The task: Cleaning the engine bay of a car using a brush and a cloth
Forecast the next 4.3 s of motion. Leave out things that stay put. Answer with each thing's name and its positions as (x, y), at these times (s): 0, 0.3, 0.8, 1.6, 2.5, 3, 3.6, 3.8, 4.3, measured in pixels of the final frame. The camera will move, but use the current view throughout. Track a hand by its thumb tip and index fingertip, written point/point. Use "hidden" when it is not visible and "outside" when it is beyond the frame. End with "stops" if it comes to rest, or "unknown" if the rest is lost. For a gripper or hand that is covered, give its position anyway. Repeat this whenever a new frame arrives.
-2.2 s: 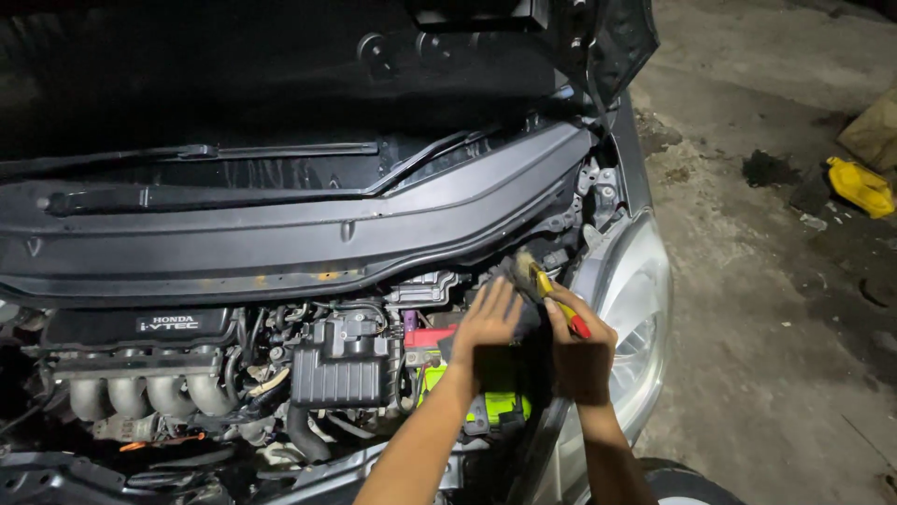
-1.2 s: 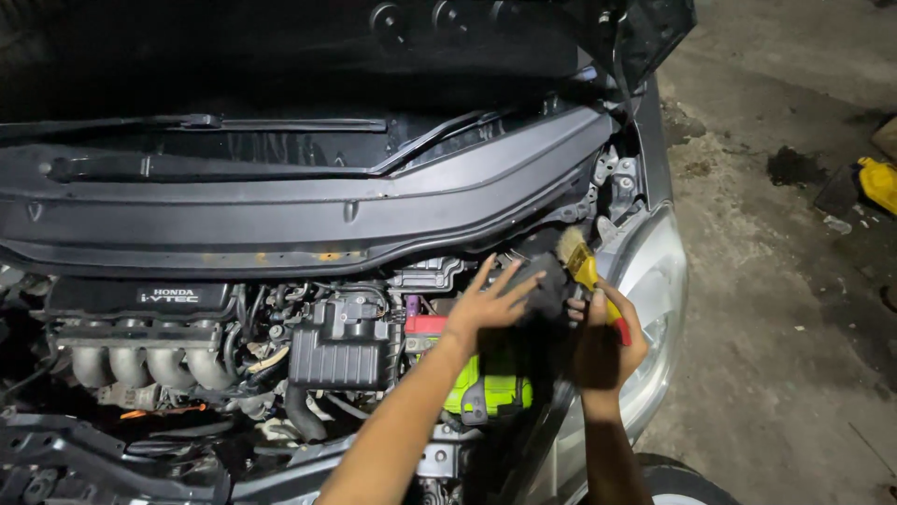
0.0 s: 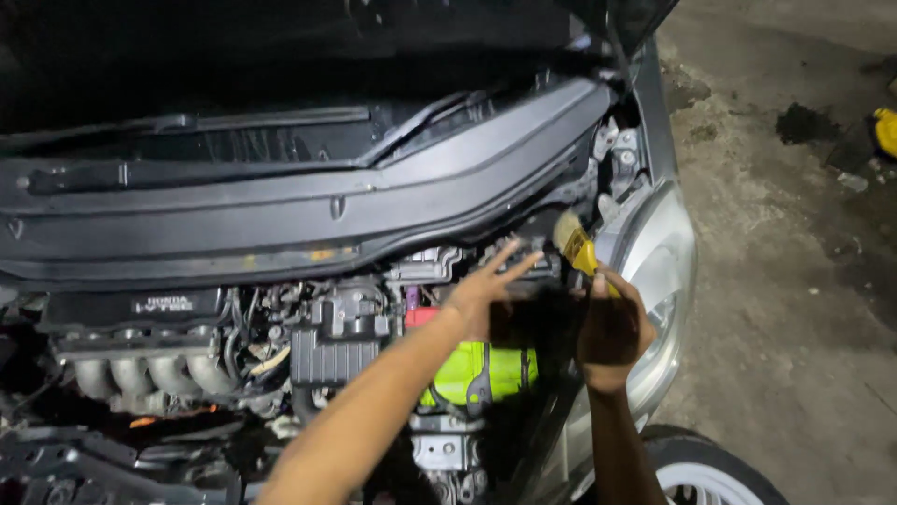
yellow paintbrush with red tip: (589, 264) (590, 264) (595, 267) (596, 265) (591, 264) (587, 269) (274, 238) (317, 217) (199, 232)
dark gray cloth: (513, 302) (499, 300) (511, 312) (516, 311) (496, 311) (359, 338) (146, 249) (132, 251) (105, 254)
left hand: (498, 299)/(531, 291) (472, 325)/(481, 310) (490, 315)/(511, 305) (502, 332)/(519, 301) (494, 349)/(504, 289) (350, 365)/(346, 356) (173, 284)/(153, 237) (170, 288)/(133, 239) (130, 281)/(116, 244)
right hand: (599, 271)/(602, 267) (604, 276)/(600, 270) (608, 276)/(607, 273) (605, 275)/(608, 273) (603, 275)/(600, 272) (612, 273)/(607, 282) (282, 228)/(287, 235) (266, 226)/(278, 234) (198, 221)/(211, 225)

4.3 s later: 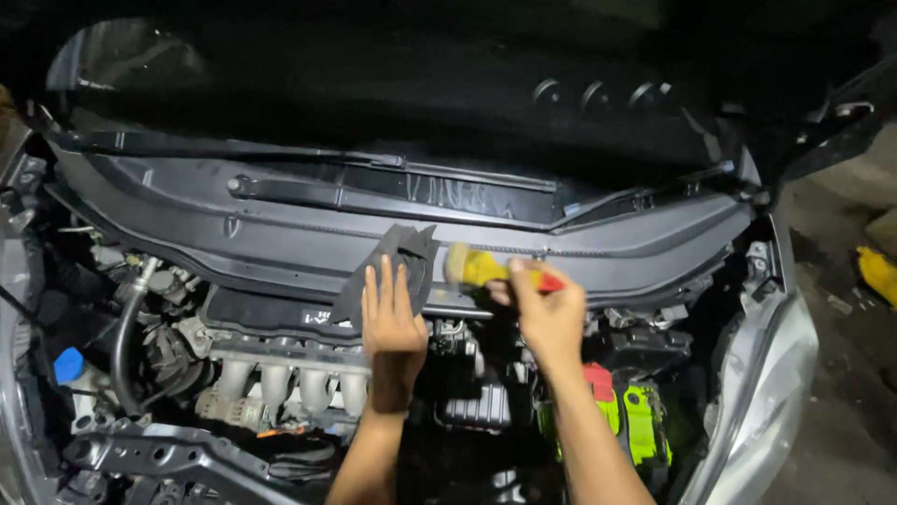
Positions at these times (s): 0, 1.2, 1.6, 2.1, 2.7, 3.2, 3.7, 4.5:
yellow paintbrush with red tip: (502, 272) (634, 298) (526, 293) (599, 290) (559, 298) (511, 298) (574, 279) (604, 301)
left hand: (404, 301)/(404, 266) (406, 319)/(402, 266) (409, 299)/(403, 267) (412, 306)/(404, 269) (409, 314)/(403, 272) stops
right hand: (513, 264)/(508, 267) (648, 311)/(639, 301) (528, 293)/(537, 289) (596, 283)/(599, 297) (567, 292)/(573, 306) (510, 286)/(506, 297) (600, 272)/(592, 297) (630, 295)/(623, 312)

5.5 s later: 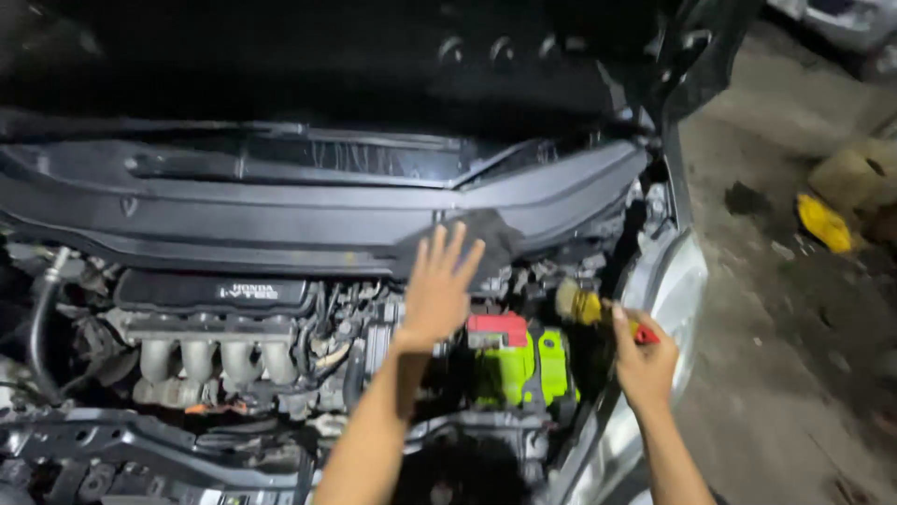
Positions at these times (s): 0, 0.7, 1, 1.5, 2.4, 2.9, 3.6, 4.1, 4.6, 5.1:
yellow paintbrush with red tip: (607, 311) (703, 284) (578, 224) (600, 224) (691, 154) (692, 186) (673, 240) (684, 250) (722, 210) (722, 193)
dark gray cloth: (460, 245) (451, 228) (479, 221) (487, 216) (485, 222) (520, 216) (666, 171) (616, 189) (626, 178) (579, 197)
left hand: (461, 294)/(480, 243) (464, 248)/(439, 211) (491, 256)/(476, 207) (494, 259)/(482, 207) (490, 259)/(481, 208) (528, 255)/(519, 203) (677, 193)/(688, 151) (619, 214)/(619, 164) (624, 200)/(617, 163) (580, 226)/(572, 188)
right hand: (618, 313)/(614, 314) (723, 276)/(710, 283) (585, 217)/(582, 210) (600, 218)/(606, 212) (689, 151)/(688, 161) (696, 214)/(675, 197) (692, 291)/(692, 282) (700, 266)/(696, 277) (736, 206)/(724, 208) (721, 186)/(719, 194)

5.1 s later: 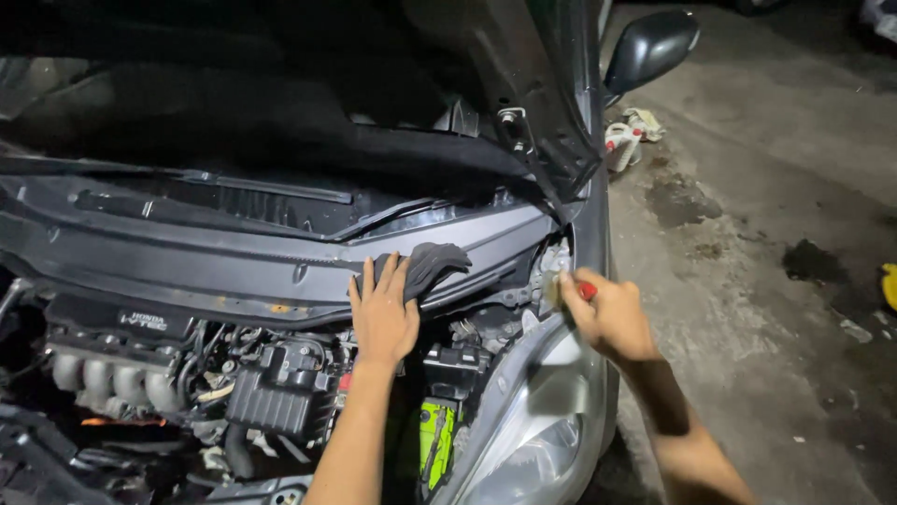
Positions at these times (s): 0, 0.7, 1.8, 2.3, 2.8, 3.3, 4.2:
yellow paintbrush with red tip: (569, 289) (550, 298) (573, 332) (575, 315) stops
dark gray cloth: (413, 272) (413, 272) (556, 267) (566, 261) (565, 261) (551, 268) (504, 332)
left hand: (409, 304)/(407, 262) (409, 308)/(408, 262) (544, 296)/(552, 259) (544, 313)/(549, 265) (547, 300)/(553, 258) (542, 308)/(556, 274) (486, 348)/(505, 326)
right hand: (566, 281)/(568, 290) (534, 300)/(542, 315) (560, 351)/(553, 334) (561, 353)/(573, 327) (567, 362)/(583, 332) (555, 349)/(561, 338) (558, 344)/(559, 334)

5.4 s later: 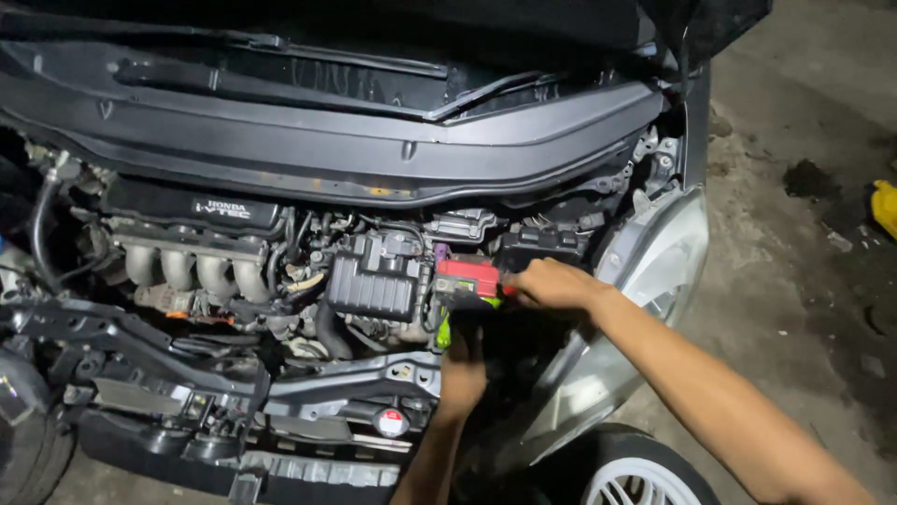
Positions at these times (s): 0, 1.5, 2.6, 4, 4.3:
yellow paintbrush with red tip: (516, 288) (543, 234) (536, 250) (623, 238) (624, 240)
dark gray cloth: (474, 320) (481, 335) (477, 327) (537, 257) (534, 276)
left hand: (471, 360)/(476, 332) (481, 344)/(480, 340) (477, 341)/(479, 346) (582, 292)/(581, 274) (585, 316)/(577, 287)
right hand: (519, 293)/(513, 288) (544, 247)/(554, 248) (529, 262)/(539, 269) (592, 257)/(598, 242) (595, 259)/(600, 244)

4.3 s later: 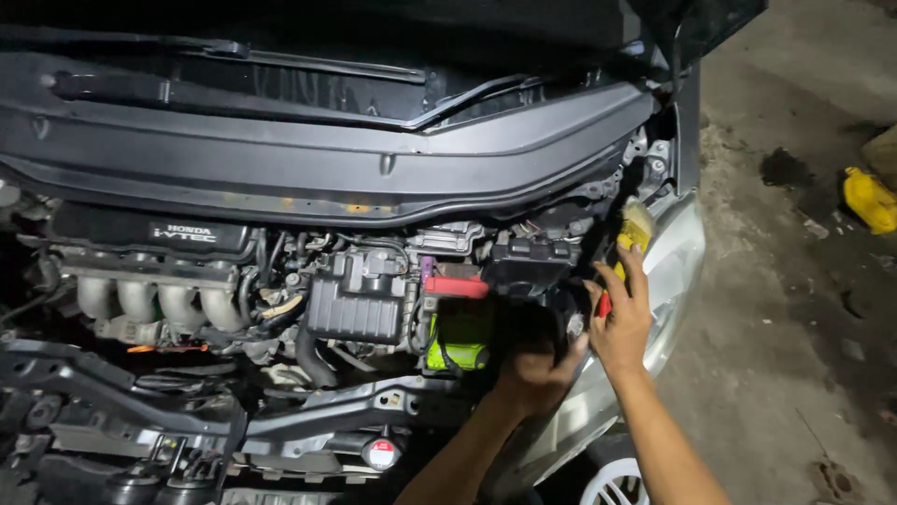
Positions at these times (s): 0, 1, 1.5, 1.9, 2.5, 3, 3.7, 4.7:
yellow paintbrush with red tip: (622, 260) (614, 268) (567, 419) (471, 451) (443, 451) (388, 409) (341, 483) outside
dark gray cloth: (527, 297) (520, 327) (340, 358) (370, 381) (373, 374) (369, 360) (354, 370) (352, 367)
left hand: (584, 341)/(573, 306) (561, 356)/(531, 338) (355, 389)/(349, 361) (367, 420)/(378, 387) (370, 415)/(381, 382) (359, 414)/(368, 379) (330, 420)/(350, 385) (343, 409)/(349, 386)
right hand: (592, 280)/(597, 265) (595, 283)/(604, 266) (596, 410)/(586, 415) (466, 484)/(465, 472) (440, 451)/(438, 447) (378, 414)/(377, 409) (339, 504)/(347, 487) outside

